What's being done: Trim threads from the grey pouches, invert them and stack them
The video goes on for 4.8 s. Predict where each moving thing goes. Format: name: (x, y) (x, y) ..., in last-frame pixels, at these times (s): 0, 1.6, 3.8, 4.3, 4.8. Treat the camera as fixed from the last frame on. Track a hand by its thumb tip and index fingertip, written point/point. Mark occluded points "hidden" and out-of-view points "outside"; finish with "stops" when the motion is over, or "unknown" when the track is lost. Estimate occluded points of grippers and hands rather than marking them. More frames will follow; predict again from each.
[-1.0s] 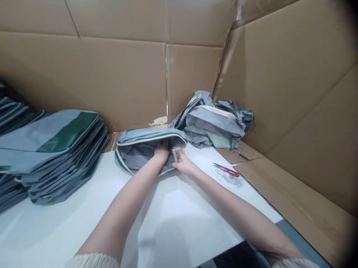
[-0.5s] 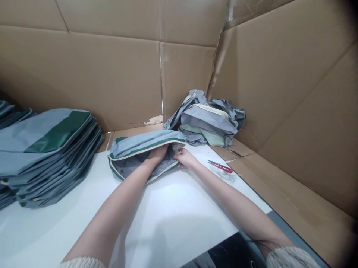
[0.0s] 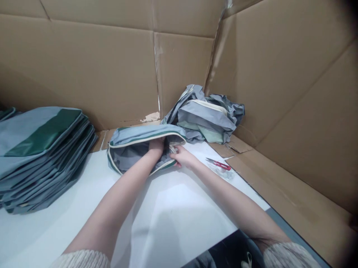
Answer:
grey zip pouch with green trim: (145, 147) (159, 146) (162, 166) (152, 176) (153, 176)
right hand: (171, 156)/(169, 151) (179, 157)/(180, 154) unknown

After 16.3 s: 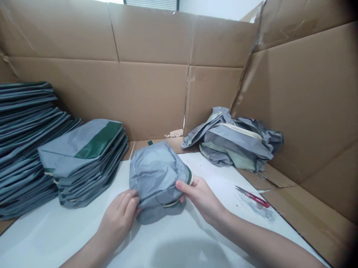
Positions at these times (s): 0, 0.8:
grey zip pouch with green trim: (158, 181) (181, 189)
left hand: (139, 203)/(139, 202) (154, 205)/(157, 188)
right hand: (176, 183)/(178, 191) (173, 193)/(164, 184)

